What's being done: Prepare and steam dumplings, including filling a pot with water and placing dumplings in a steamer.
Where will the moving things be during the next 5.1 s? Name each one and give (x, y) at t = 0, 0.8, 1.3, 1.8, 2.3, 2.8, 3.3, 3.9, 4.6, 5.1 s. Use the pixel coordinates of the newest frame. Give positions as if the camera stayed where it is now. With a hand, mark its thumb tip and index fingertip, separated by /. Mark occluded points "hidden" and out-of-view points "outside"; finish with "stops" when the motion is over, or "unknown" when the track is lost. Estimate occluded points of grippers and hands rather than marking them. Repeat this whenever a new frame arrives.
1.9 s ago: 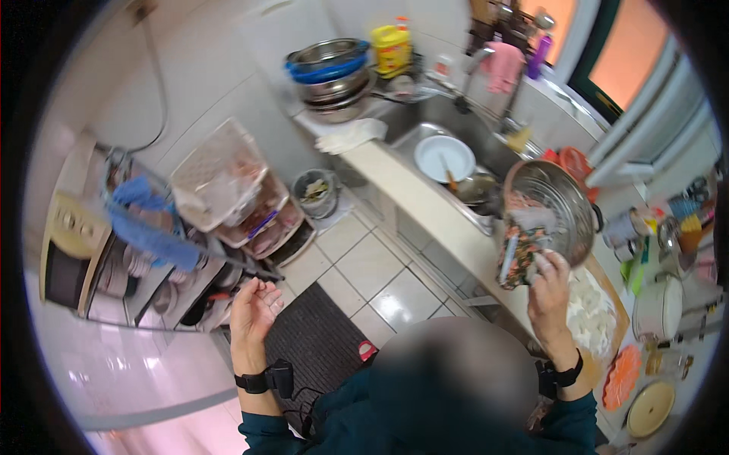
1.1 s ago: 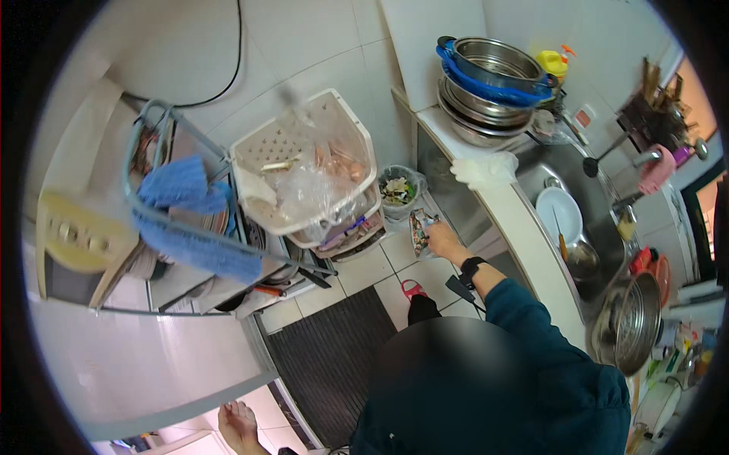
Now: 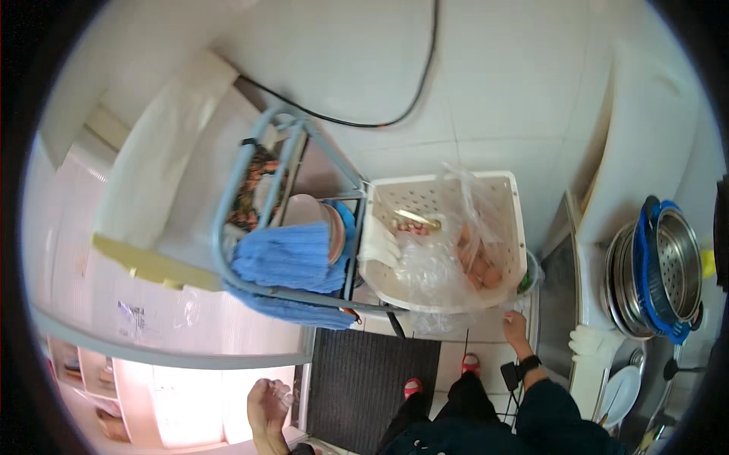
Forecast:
floral pack of paper towels: (255, 188) (255, 188) hidden hidden hidden (234, 189) (205, 206) (227, 188) (199, 182) (157, 249)
left hand: (262, 380)/(268, 382) (221, 352)/(227, 352) (224, 357)/(230, 357) (240, 358)/(244, 356) (230, 324)/(216, 275) (250, 277)/(235, 243) (244, 273)/(219, 243) (229, 282)/(219, 231) (211, 307)/(188, 252) (214, 364)/(177, 340)
right hand: (505, 320)/(506, 316) (214, 239)/(217, 226) (227, 212)/(223, 198) (232, 199)/(226, 188) (232, 197)/(225, 190) (206, 176)/(201, 166) (167, 186)/(169, 174) (202, 179)/(203, 173) (161, 165)/(165, 156) (116, 246)/(107, 246)

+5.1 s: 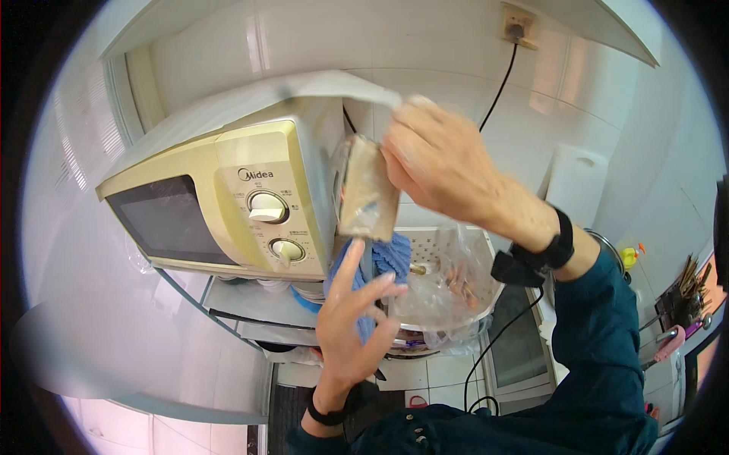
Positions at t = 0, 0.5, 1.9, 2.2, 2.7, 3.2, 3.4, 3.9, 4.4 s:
floral pack of paper towels: (367, 191) (500, 327) outside outside outside stops
left hand: (381, 315)/(384, 271) (432, 384)/(449, 352) outside outside outside outside outside outside outside
right hand: (393, 158)/(401, 151) (541, 335)/(547, 335) outside (567, 454)/(569, 451) outside outside outside outside outside

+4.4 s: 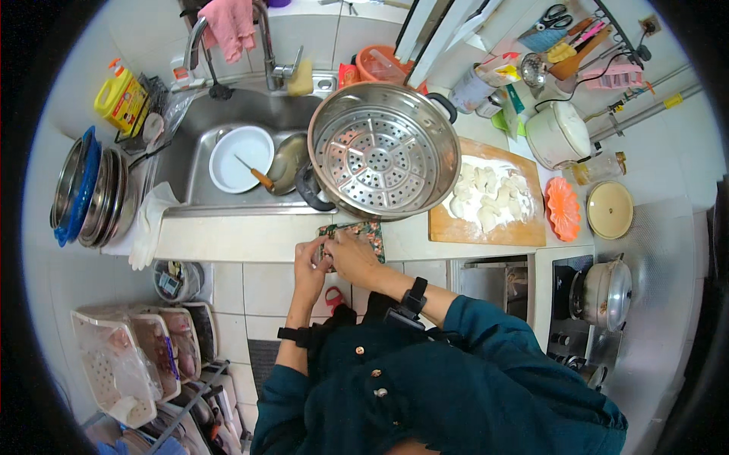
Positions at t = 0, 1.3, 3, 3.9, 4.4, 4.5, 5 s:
left hand: (329, 262)/(326, 238) (328, 262)/(326, 240) (331, 263)/(330, 239) (334, 262)/(333, 239) (358, 264)/(355, 251) (358, 265)/(355, 253) (365, 265)/(362, 258)
right hand: (336, 259)/(333, 250) (354, 262)/(355, 258) (351, 257)/(347, 250) (368, 256)/(363, 251) (373, 253)/(363, 249) (372, 252)/(364, 248) (371, 250)/(368, 246)

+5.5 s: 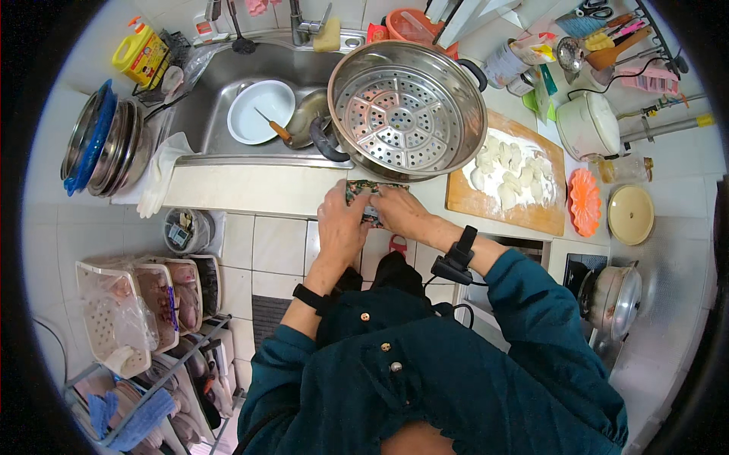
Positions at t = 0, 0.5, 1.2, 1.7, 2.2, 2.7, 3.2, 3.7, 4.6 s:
left hand: (363, 219)/(360, 187) (369, 219)/(364, 188) (378, 215)/(368, 187) (374, 194)/(369, 194) (362, 219)/(361, 187) (358, 228)/(354, 182) (358, 228)/(354, 182) (357, 227)/(354, 182) (366, 222)/(364, 204)
right hand: (382, 214)/(379, 207) (392, 217)/(388, 207) (405, 221)/(398, 209) (406, 228)/(401, 217) (392, 217)/(389, 214) (383, 211)/(381, 206) (397, 207)/(400, 203) (384, 213)/(384, 209) (394, 217)/(399, 211)

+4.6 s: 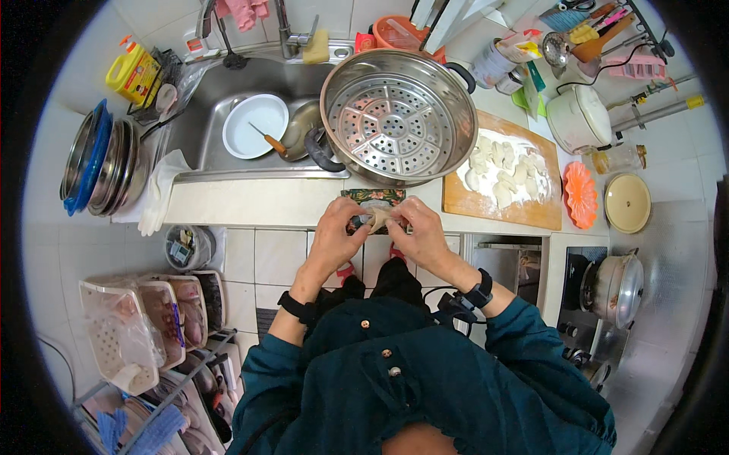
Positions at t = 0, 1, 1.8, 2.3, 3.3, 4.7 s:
floral pack of paper towels: (372, 209) (373, 210) (374, 212) (381, 216) (370, 212) (494, 102)
beige paper towel sheet: (379, 218) (393, 213) (408, 212) (469, 170) (411, 126) (411, 126)
left hand: (364, 230)/(362, 212) (365, 226)/(368, 216) (364, 224)/(368, 220) (367, 228)/(370, 208) (306, 205)/(305, 199) (264, 180)/(274, 188)
right hand: (392, 223)/(396, 217) (419, 216)/(419, 221) (439, 217)/(435, 221) (536, 168)/(530, 169) (399, 233)/(390, 221) (508, 117)/(508, 113)

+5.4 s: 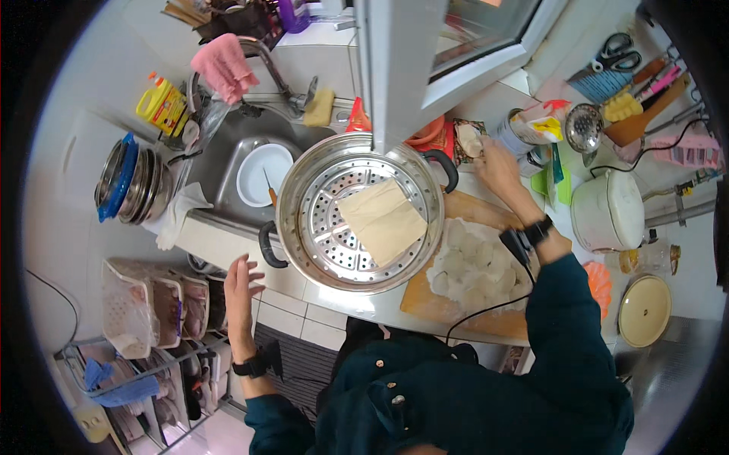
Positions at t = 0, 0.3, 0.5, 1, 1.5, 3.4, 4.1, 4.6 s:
beige paper towel sheet: (382, 221) (377, 218) (383, 210) (376, 206) (381, 202) (370, 194) (390, 183) (336, 208)
left hand: (240, 261)/(248, 255) (267, 225)/(274, 230) (288, 213)/(284, 224) (297, 217)/(288, 230) stops
right hand: (482, 157)/(484, 144) (382, 253)/(369, 224) (378, 248)/(372, 213) (370, 239)/(352, 219) (375, 208)/(365, 201) (371, 194)/(368, 182) (386, 181)/(389, 174) (330, 213)/(332, 208)

